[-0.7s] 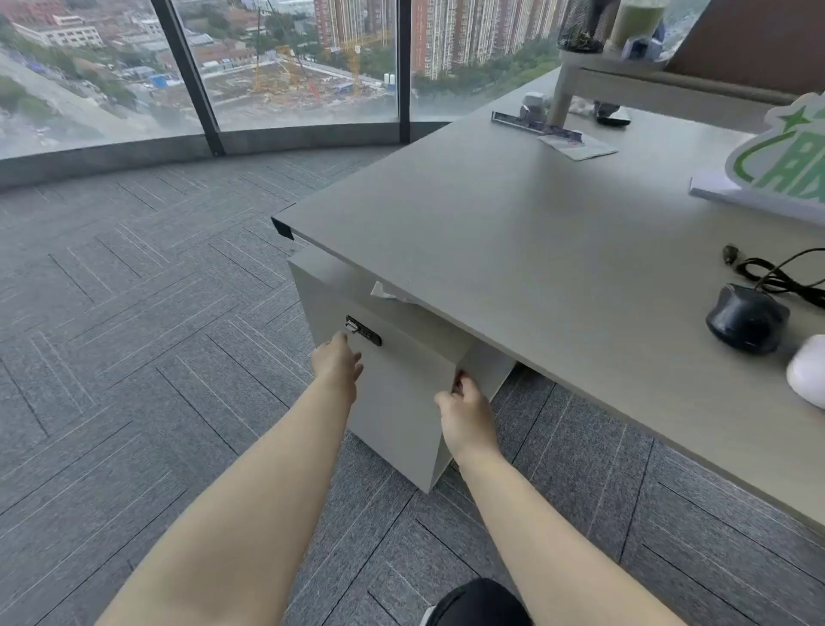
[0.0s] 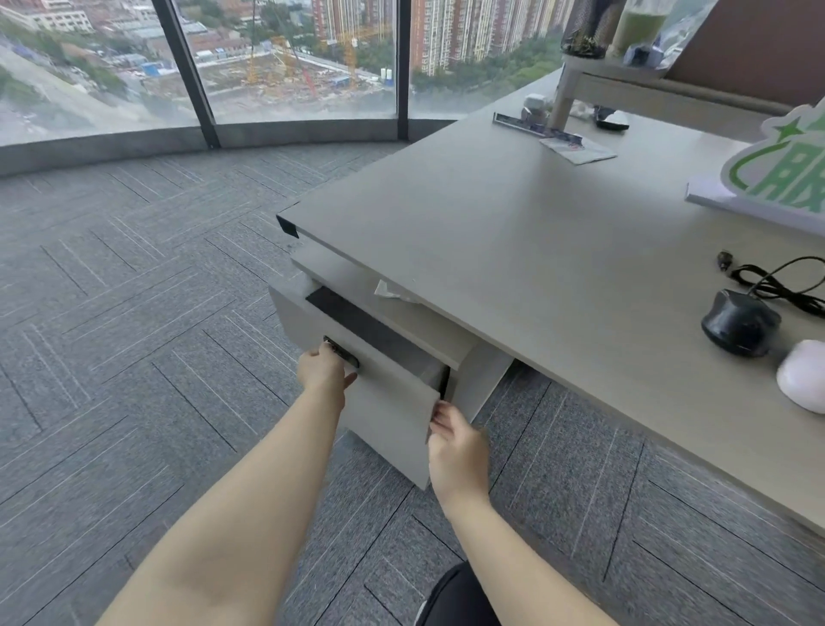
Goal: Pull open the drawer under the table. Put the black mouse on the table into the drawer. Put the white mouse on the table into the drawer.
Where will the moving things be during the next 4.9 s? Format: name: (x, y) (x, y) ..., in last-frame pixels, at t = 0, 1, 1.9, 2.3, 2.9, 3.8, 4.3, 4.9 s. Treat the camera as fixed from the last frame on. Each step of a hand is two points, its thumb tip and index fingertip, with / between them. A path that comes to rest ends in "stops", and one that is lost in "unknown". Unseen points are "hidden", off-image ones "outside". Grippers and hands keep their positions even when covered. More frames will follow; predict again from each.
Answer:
beige cabinet drawer: (361, 348) (290, 422) (301, 410) stops
black wired mouse: (741, 323) (741, 323) (758, 318) (686, 311) (276, 312) (291, 403) (290, 418) (290, 418)
pinkish-white wireless mouse: (804, 376) (804, 376) (816, 364) (821, 378) (429, 378) (377, 405) (361, 413) (361, 413)
left hand: (329, 347)/(333, 351) (99, 512)/(104, 499) (774, 343)/(776, 308) (704, 328)/(673, 277) (305, 334)/(275, 275) (301, 394)/(280, 384) (509, 318)/(516, 313) outside
right hand: (438, 440)/(428, 405) (307, 618)/(280, 591) (800, 378)/(792, 356) (815, 403)/outside (418, 391)/(420, 355) (356, 406)/(350, 378) (637, 339)/(612, 323) outside

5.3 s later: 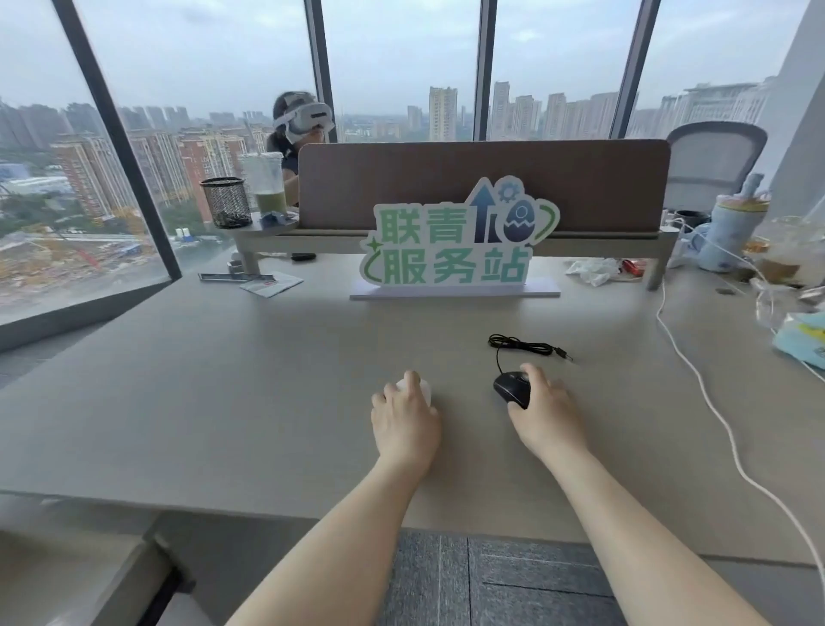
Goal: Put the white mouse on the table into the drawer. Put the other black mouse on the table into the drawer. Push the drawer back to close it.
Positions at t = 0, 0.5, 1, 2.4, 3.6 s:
beige cabinet drawer: (77, 581) (77, 581) (77, 581) outside (16, 574)
white wireless mouse: (415, 392) outside outside outside hidden
glossy black wired mouse: (514, 388) (222, 401) outside outside hidden
left hand: (424, 406)/(412, 385) (16, 502)/outside outside outside (2, 581)/(33, 571)
right hand: (513, 404)/(523, 370) (200, 426)/(207, 372) outside outside (117, 585)/(188, 535)

